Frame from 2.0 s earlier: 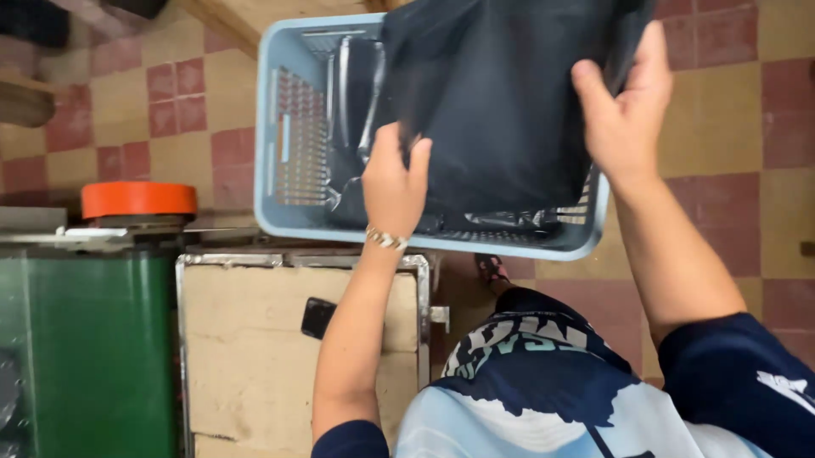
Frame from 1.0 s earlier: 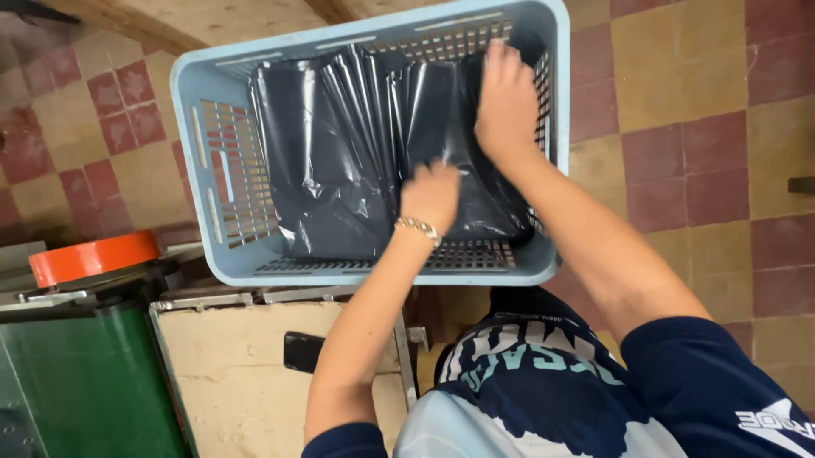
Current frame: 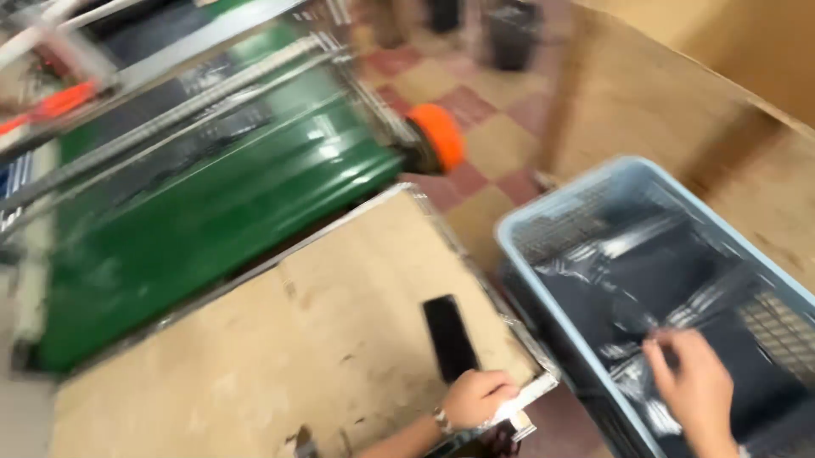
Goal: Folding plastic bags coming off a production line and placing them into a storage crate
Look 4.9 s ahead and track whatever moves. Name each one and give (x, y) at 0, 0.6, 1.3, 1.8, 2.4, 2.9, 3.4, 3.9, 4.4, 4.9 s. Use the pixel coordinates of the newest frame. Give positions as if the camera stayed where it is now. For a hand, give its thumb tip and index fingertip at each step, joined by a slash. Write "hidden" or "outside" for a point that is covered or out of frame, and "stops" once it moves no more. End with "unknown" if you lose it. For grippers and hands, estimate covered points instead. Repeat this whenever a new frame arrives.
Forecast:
left hand: (515, 390)/(507, 403) outside/(296, 441) outside (195, 453)/(195, 447) (199, 455)/(202, 457) stops
right hand: (644, 345)/(649, 341) outside (275, 412)/(288, 375) (293, 398)/(306, 361) (298, 396)/(309, 360) stops

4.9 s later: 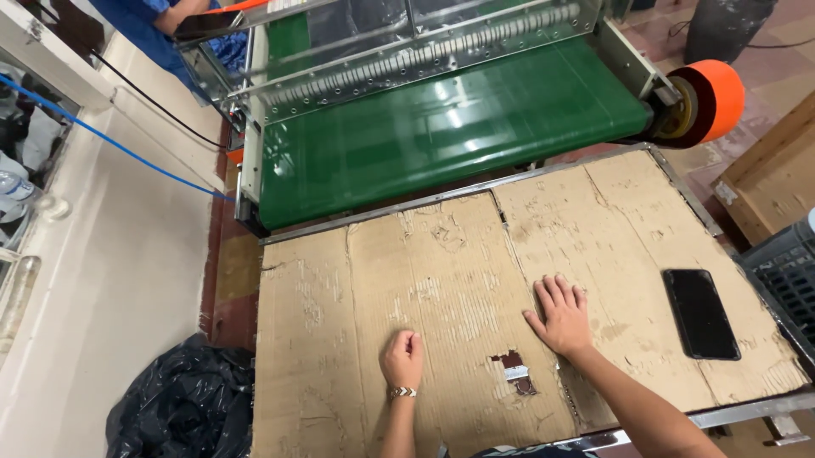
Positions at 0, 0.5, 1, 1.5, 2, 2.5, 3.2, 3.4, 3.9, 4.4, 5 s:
black plastic bag: (395, 25) (395, 25) (395, 25) (443, 135) (435, 263) (431, 225) (448, 239) (447, 261) (446, 292) (452, 282) (462, 235)
left hand: (415, 335)/(415, 339) (440, 268)/(438, 268) (415, 204)/(423, 207) (394, 238)/(399, 240) unknown
right hand: (525, 312)/(537, 282) (526, 313)/(538, 281) (526, 312)/(537, 282) (565, 295)/(561, 289) (596, 291)/(602, 274) (630, 234)/(628, 248) (633, 296)/(643, 300) (661, 338)/(665, 354) (662, 353)/(670, 363) (579, 396)/(572, 370) (506, 336)/(504, 304)

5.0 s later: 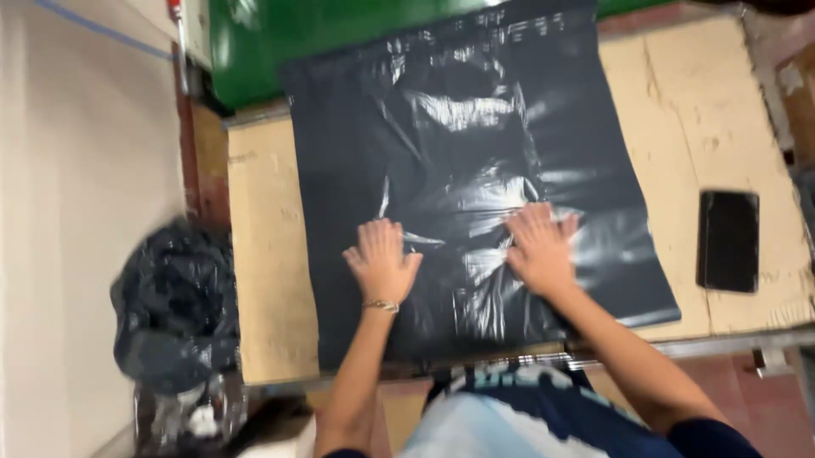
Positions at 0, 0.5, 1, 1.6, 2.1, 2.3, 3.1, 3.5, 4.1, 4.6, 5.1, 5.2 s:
black plastic bag: (471, 191) (466, 191) (466, 177) (470, 209) (487, 220) (471, 215) (485, 235) (477, 260) (488, 262) (490, 255) stops
left hand: (423, 257)/(399, 224) (430, 165)/(417, 137) (401, 127)/(406, 119) (267, 158)/(314, 159) (333, 159)/(313, 145) (395, 167)/(375, 139) (297, 235)/(290, 229) (326, 314)/(331, 325) (443, 301)/(427, 267) (477, 248)/(462, 212) (396, 333)/(392, 305) (393, 327)/(392, 320)
right hand: (504, 252)/(506, 217) (467, 161)/(471, 129) (570, 33)/(596, 16) (600, 122)/(594, 117) (597, 117)/(572, 108) (501, 150)/(510, 104) (675, 167)/(678, 169) (638, 282)/(636, 275) (477, 301)/(484, 254) (473, 232)/(490, 192) (483, 280)/(498, 238) (440, 326)/(438, 283)

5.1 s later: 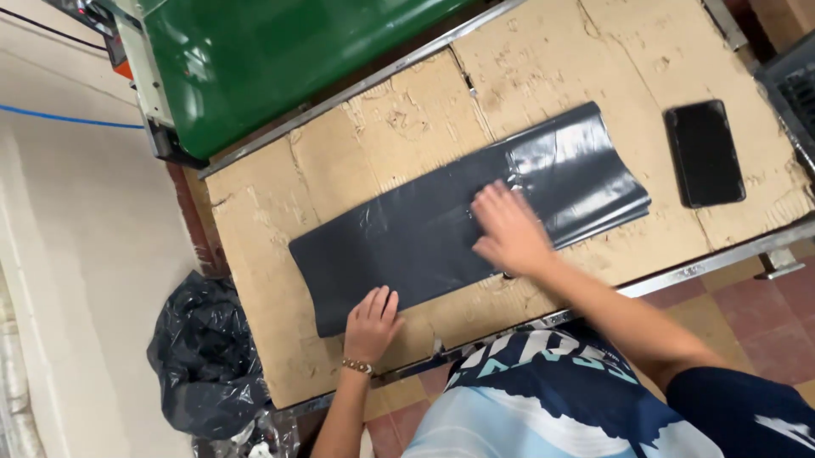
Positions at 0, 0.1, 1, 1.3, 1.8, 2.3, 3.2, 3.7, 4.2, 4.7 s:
black plastic bag: (469, 219) (471, 220) (538, 201) (537, 203) outside outside outside outside outside outside
left hand: (405, 318)/(395, 292) (402, 314)/(399, 308) (455, 212)/(449, 221) (491, 169)/(475, 159) outside outside outside outside outside outside
right hand: (473, 246)/(476, 202) (445, 302)/(431, 260) (542, 268)/(539, 267) (567, 273)/(563, 266) (772, 236)/(763, 203) outside outside outside outside outside

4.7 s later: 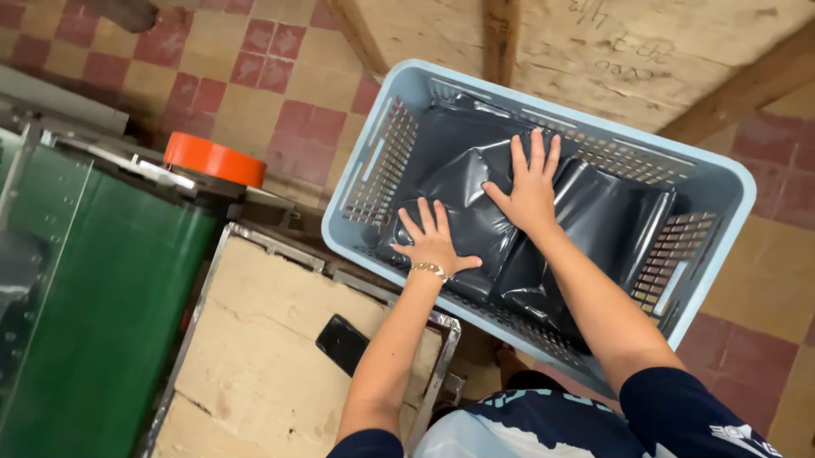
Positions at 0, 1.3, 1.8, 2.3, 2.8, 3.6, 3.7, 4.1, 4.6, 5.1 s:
black plastic bag: (18, 280) (18, 280) (18, 280) (18, 280) (18, 280) (18, 280) (18, 280) (18, 280) (18, 280) outside
left hand: (480, 264)/(438, 204) outside outside outside outside outside outside outside outside outside
right hand: (483, 185)/(513, 135) outside outside/(264, 443) outside/(263, 446) outside/(262, 450) outside/(263, 447) outside/(263, 450) outside/(264, 455) outside/(261, 449) (277, 423)/(281, 420)

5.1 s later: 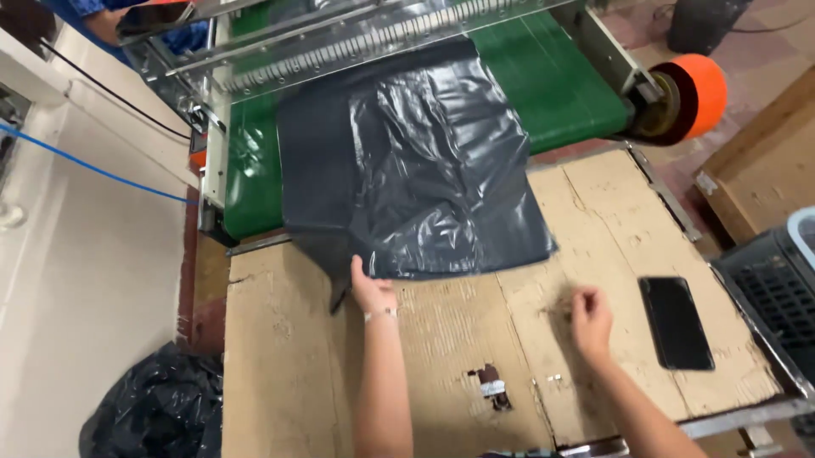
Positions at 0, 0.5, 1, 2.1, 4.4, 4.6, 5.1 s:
black plastic bag: (407, 172) (422, 401) (421, 252) (420, 327) (419, 201) (422, 221) (424, 224)
left hand: (357, 257)/(368, 265) outside/(279, 450) (278, 208)/(265, 185) (303, 454)/(301, 449) (293, 316)/(295, 304) (288, 291)/(296, 293) (358, 283)/(341, 260)
right hand: (574, 291)/(572, 293) (596, 318)/(592, 309) (562, 207)/(564, 200) (632, 353)/(639, 355) (538, 228)/(533, 227) (545, 238)/(536, 234) (475, 256)/(471, 220)

